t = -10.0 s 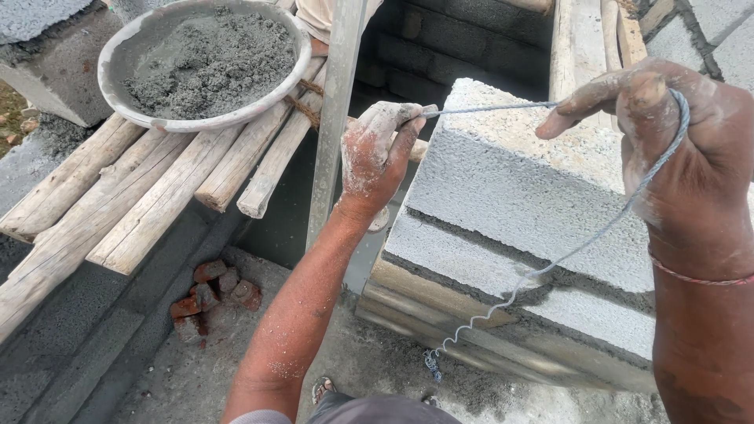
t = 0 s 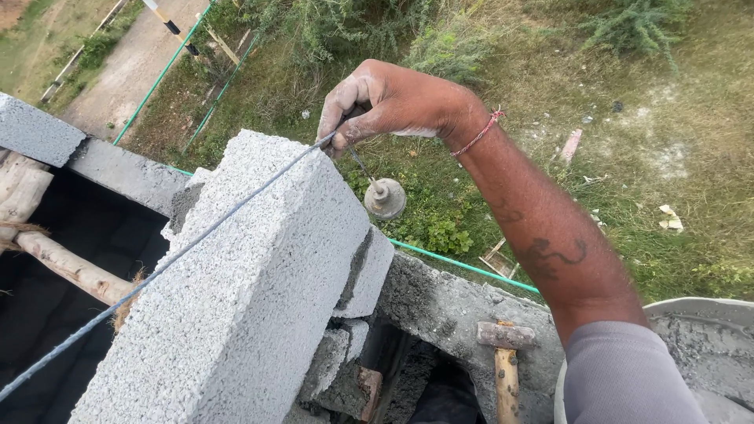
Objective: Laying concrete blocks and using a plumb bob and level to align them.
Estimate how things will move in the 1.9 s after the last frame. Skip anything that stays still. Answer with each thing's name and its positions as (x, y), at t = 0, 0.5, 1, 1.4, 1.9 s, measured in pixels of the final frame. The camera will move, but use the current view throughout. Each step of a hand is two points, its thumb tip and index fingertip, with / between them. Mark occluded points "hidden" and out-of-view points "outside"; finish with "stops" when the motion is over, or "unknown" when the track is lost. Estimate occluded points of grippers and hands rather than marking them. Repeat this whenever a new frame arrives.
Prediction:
metal plumb bob with blue string: (384, 198) (384, 200) (357, 209) (356, 211) (364, 203)
right hand: (339, 148)/(325, 142) (343, 144)/(327, 139) (330, 139)/(315, 134) (323, 144)/(310, 138) (333, 136)/(318, 128)

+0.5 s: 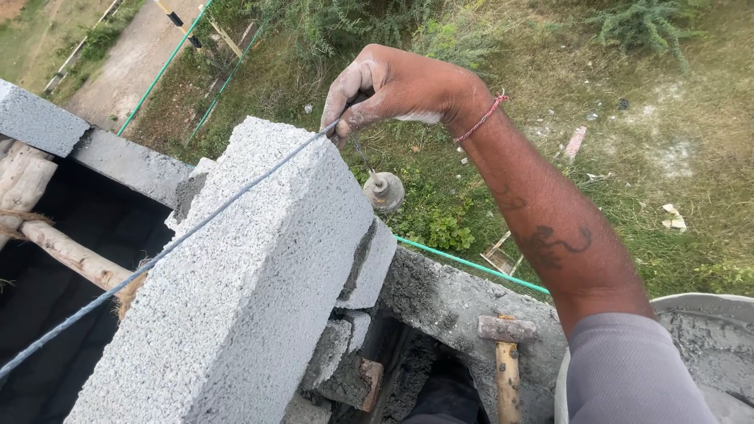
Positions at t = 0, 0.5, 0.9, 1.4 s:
metal plumb bob with blue string: (383, 191) (356, 200) (356, 201) (363, 193)
right hand: (343, 135)/(328, 130) (331, 131)/(316, 126) (324, 135)/(312, 129) (334, 127)/(319, 119)

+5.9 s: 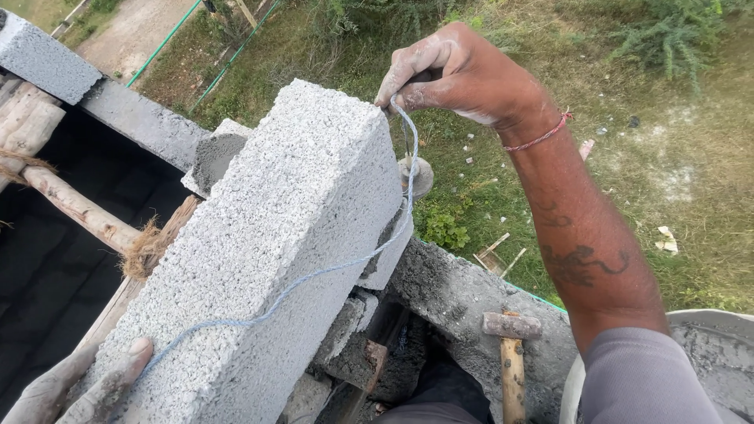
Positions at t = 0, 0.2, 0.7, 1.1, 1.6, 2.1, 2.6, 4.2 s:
metal plumb bob with blue string: (415, 177) (415, 186) (417, 245) (398, 259) (403, 257) (403, 255) (400, 253) outside
right hand: (398, 112)/(384, 102) (403, 106)/(392, 97) (418, 142)/(413, 133) (408, 159)/(402, 150) (412, 158)/(403, 151) (412, 154)/(405, 145) (409, 153)/(402, 146) (437, 346)/(438, 358)

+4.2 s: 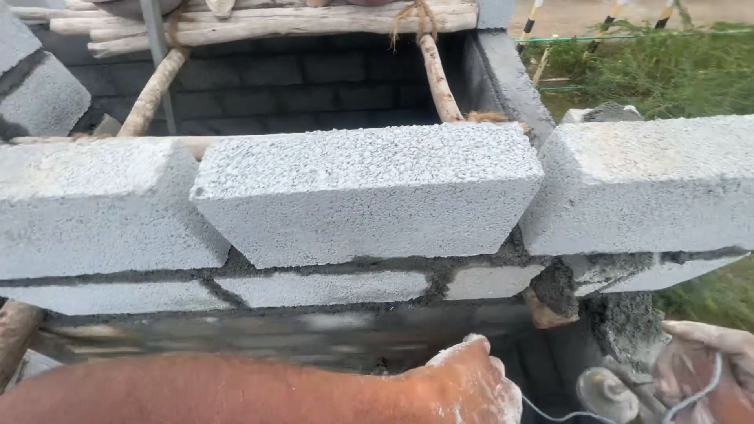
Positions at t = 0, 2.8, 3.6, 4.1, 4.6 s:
metal plumb bob with blue string: (607, 393) outside outside outside outside
right hand: (700, 351)/(687, 360) outside outside outside outside

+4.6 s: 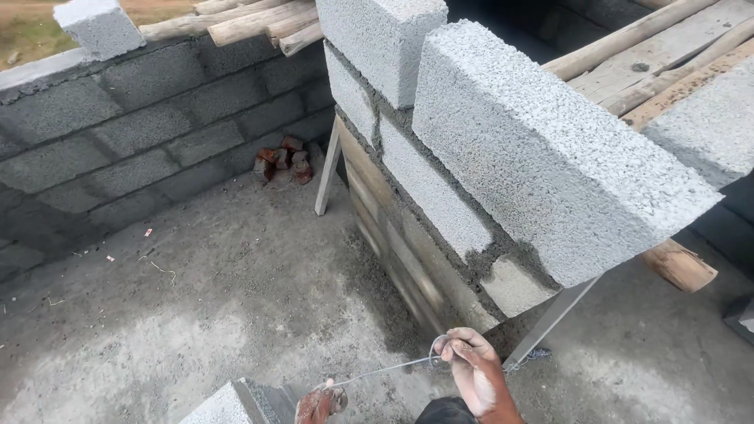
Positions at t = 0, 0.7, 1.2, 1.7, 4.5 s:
metal plumb bob with blue string: (335, 396) (304, 337) (283, 300) (291, 238) (301, 227)
long hollow aluminium straightedge: (551, 318) (551, 318) hidden hidden (537, 261)
left hand: (328, 393)/(332, 386) (288, 328)/(292, 347) (281, 280)/(284, 296) (303, 235)/(304, 252) unknown
right hand: (459, 344)/(452, 332) outside/(563, 414) (557, 391)/(550, 388) (323, 242)/(328, 237) (445, 264)/(540, 264)

